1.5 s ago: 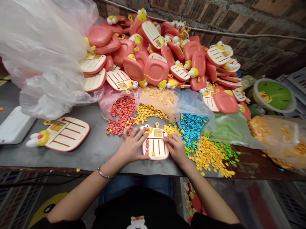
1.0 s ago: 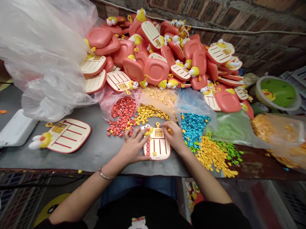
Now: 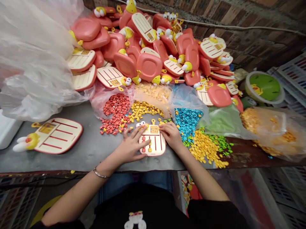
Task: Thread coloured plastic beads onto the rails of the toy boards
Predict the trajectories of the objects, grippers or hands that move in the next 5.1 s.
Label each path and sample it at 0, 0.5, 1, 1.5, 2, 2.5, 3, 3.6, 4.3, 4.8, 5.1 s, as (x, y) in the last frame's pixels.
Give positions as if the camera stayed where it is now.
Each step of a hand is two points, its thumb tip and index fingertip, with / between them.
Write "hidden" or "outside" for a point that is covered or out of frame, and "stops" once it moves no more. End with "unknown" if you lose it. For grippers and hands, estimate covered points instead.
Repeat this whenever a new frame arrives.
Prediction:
small yellow bead: (160, 129) (149, 143) stops
small blue bead: hidden hidden hidden hidden hidden hidden (155, 125) (152, 131) (151, 147) stops
small blue bead: hidden hidden hidden hidden hidden hidden hidden hidden hidden (181, 121) (155, 125)
left hand: (147, 154)/(150, 142) (148, 153)/(148, 134) (147, 153)/(148, 141) (148, 153)/(147, 140) (147, 153)/(147, 134) (144, 151)/(145, 131) (146, 151)/(149, 129) unknown
right hand: (160, 130)/(158, 132) (149, 139)/(145, 133) (159, 118)/(156, 120) (159, 131)/(156, 131) (149, 139)/(145, 138) (179, 125)/(177, 124) (157, 126)/(156, 126) (154, 132)/(151, 134) (182, 121)/(179, 121) (184, 121)/(179, 121) (156, 126)/(153, 126)

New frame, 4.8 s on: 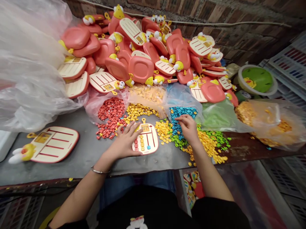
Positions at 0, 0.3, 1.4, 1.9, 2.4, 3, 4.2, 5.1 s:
small blue bead: (176, 120) (151, 126) (148, 144) stops
small blue bead: hidden hidden hidden hidden (152, 126) (150, 133) (146, 134) (148, 141)
left hand: (142, 153)/(144, 130) (142, 152)/(144, 130) (143, 153)/(144, 131) (143, 153)/(144, 130) (142, 152)/(144, 130) (142, 152)/(144, 130) (142, 152)/(144, 131) (142, 154)/(148, 138)
right hand: (179, 120)/(174, 120) (151, 127)/(149, 127) (179, 126)/(177, 126) (177, 123)/(175, 123) (150, 126)/(151, 130) (150, 134)/(149, 136) (147, 136)/(144, 138) (173, 126)/(171, 126)

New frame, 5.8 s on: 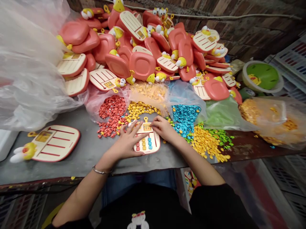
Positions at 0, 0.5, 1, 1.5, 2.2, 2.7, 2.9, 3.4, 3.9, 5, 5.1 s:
small blue bead: (151, 125) (147, 132) (149, 135) stops
small green bead: hidden hidden hidden (162, 124) (157, 147) stops
small green bead: hidden hidden hidden hidden hidden (155, 123) (153, 126) (156, 142) stops
small green bead: hidden hidden hidden hidden hidden hidden hidden hidden (154, 126) (155, 138) (155, 138)
right hand: (152, 126)/(150, 128) (150, 133)/(146, 129) (172, 129)/(171, 131) (162, 125)/(161, 126) (165, 119)/(163, 120) (156, 124)/(153, 125) (152, 127)/(151, 130) (162, 116)/(161, 117) (151, 126)/(151, 129) (152, 123)/(152, 124) (154, 129)/(155, 130)

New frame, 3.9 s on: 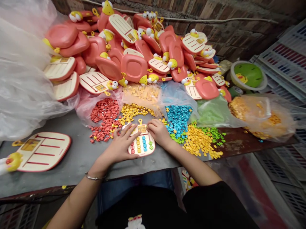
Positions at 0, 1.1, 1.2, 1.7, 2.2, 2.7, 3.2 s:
small green bead: (148, 127) (150, 139) stops
right hand: (145, 128)/(145, 130) (146, 125)/(146, 126) (149, 130)/(149, 131) (158, 142)/(156, 143) (149, 132)/(149, 132) (152, 135)/(151, 135) (150, 129)/(149, 131)

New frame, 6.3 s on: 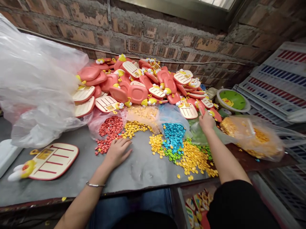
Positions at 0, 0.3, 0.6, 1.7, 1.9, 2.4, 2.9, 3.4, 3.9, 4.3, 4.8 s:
cream and red rabbit toy board: (201, 109) (216, 127) (145, 165) (140, 164) (140, 162) (141, 162) (141, 159) stops
small red bead: hidden hidden hidden hidden hidden hidden hidden (146, 141) (146, 150) (134, 158) (136, 170)
left hand: (131, 148)/(133, 144) (130, 146)/(132, 141) (127, 143)/(129, 140) (134, 161)/(135, 149) (130, 148)/(130, 147) (138, 182)/(135, 155) (141, 180)/(138, 151) (137, 178)/(136, 151) (138, 176)/(135, 145) stops
right hand: (201, 114)/(205, 112) (218, 138)/(227, 133) (155, 166)/(153, 159) (126, 140)/(124, 141) (121, 141)/(121, 142) (141, 140)/(138, 140) (135, 138)/(135, 140) (144, 140)/(142, 141) (148, 151)/(145, 151) (132, 160)/(129, 158) (121, 137)/(120, 136)

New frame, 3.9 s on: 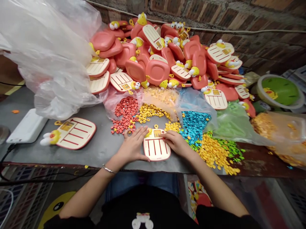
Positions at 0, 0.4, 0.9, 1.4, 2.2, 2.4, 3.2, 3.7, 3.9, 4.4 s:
small red bead: (161, 135) (148, 142) (150, 154) stops
small red bead: hidden hidden hidden hidden (161, 137) (152, 138) (150, 150) stops
small red bead: hidden hidden hidden hidden hidden hidden hidden (164, 132) (165, 136) (148, 137)
right hand: (164, 137)/(160, 137) (147, 144)/(144, 142) (136, 119)/(135, 118) (161, 122)/(157, 120) (161, 139)/(157, 131) (151, 139)/(147, 132) (153, 117)/(149, 118) (164, 133)/(162, 134) (165, 138)/(162, 132) (150, 140)/(147, 129)

